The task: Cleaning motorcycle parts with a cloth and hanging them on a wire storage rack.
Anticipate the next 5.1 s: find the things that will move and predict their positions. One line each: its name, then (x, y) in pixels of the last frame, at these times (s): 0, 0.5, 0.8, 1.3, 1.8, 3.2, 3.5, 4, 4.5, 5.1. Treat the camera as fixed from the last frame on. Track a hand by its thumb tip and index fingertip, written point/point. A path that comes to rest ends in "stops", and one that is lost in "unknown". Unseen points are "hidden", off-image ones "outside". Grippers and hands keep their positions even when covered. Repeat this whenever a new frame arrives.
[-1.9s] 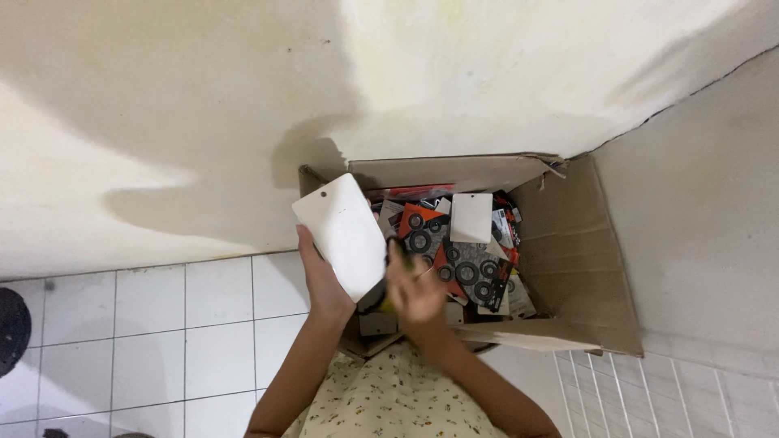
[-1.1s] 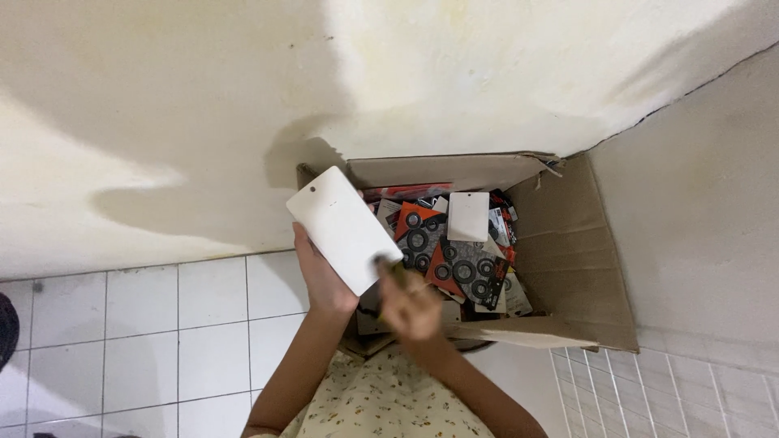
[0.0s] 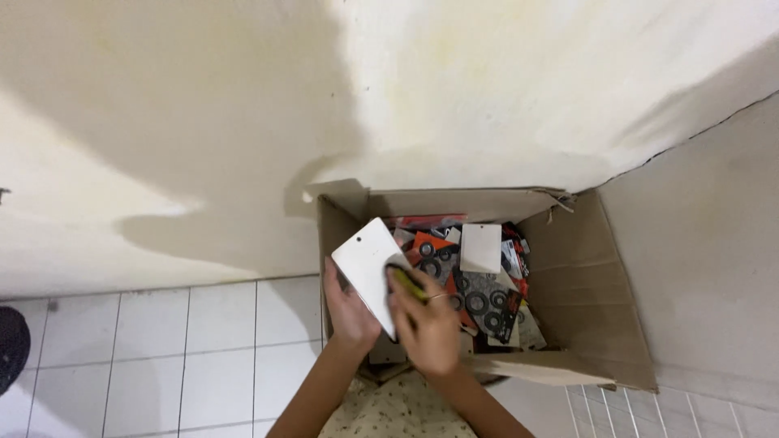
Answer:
white-backed blister pack of motorcycle parts: (379, 275) (371, 278) (377, 275) (380, 274) (374, 278) (361, 271) (372, 274) (367, 276) (355, 268) (358, 269)
small black and yellow brush: (407, 283) (373, 283) (361, 278) (365, 260) (376, 256) (404, 284) (402, 273) (397, 275) (372, 324) (399, 311)
left hand: (326, 259)/(381, 235) (314, 262)/(365, 236) (342, 278)/(354, 253) (335, 265)/(379, 252) (330, 266)/(362, 254) (308, 253)/(364, 226) (328, 261)/(378, 239) (320, 259)/(368, 237) (294, 257)/(346, 226) (301, 250)/(348, 223)
right hand: (392, 297)/(387, 274) (361, 296)/(354, 279) (359, 284)/(351, 264) (357, 273)/(352, 251) (362, 275)/(360, 252) (388, 296)/(385, 289) (384, 286)/(380, 275) (378, 286)/(377, 276) (381, 312)/(375, 303) (399, 305)/(391, 295)

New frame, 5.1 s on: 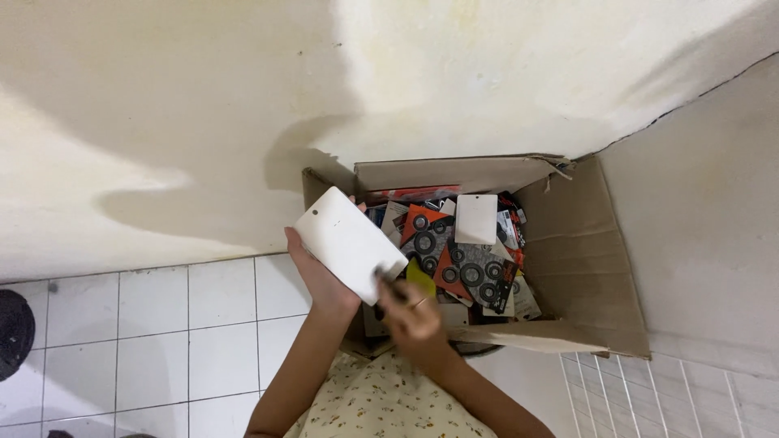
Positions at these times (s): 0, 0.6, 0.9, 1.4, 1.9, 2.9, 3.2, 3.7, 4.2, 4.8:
white-backed blister pack of motorcycle parts: (349, 245) (374, 252) (375, 255) (369, 253) (352, 259) (343, 255) (339, 256) (340, 252) (344, 256) (344, 262)
small black and yellow brush: (392, 286) (379, 238) (367, 223) (352, 255) (384, 246) (397, 248) (365, 268) (349, 282) (351, 298) (464, 274)
left hand: (288, 228)/(336, 197) (326, 246)/(372, 242) (328, 249)/(364, 225) (322, 240)/(372, 236) (303, 251)/(351, 232) (312, 243)/(350, 193) (300, 247)/(342, 197) (314, 240)/(348, 201) (300, 244)/(351, 201) (303, 236)/(362, 193)
right hand: (392, 280)/(383, 271) (370, 243)/(365, 226) (364, 241)/(355, 221) (342, 269)/(337, 248) (373, 255)/(371, 239) (381, 262)/(375, 245) (366, 280)/(357, 261) (366, 287)/(355, 270) (363, 299)/(357, 280) (451, 275)/(467, 260)

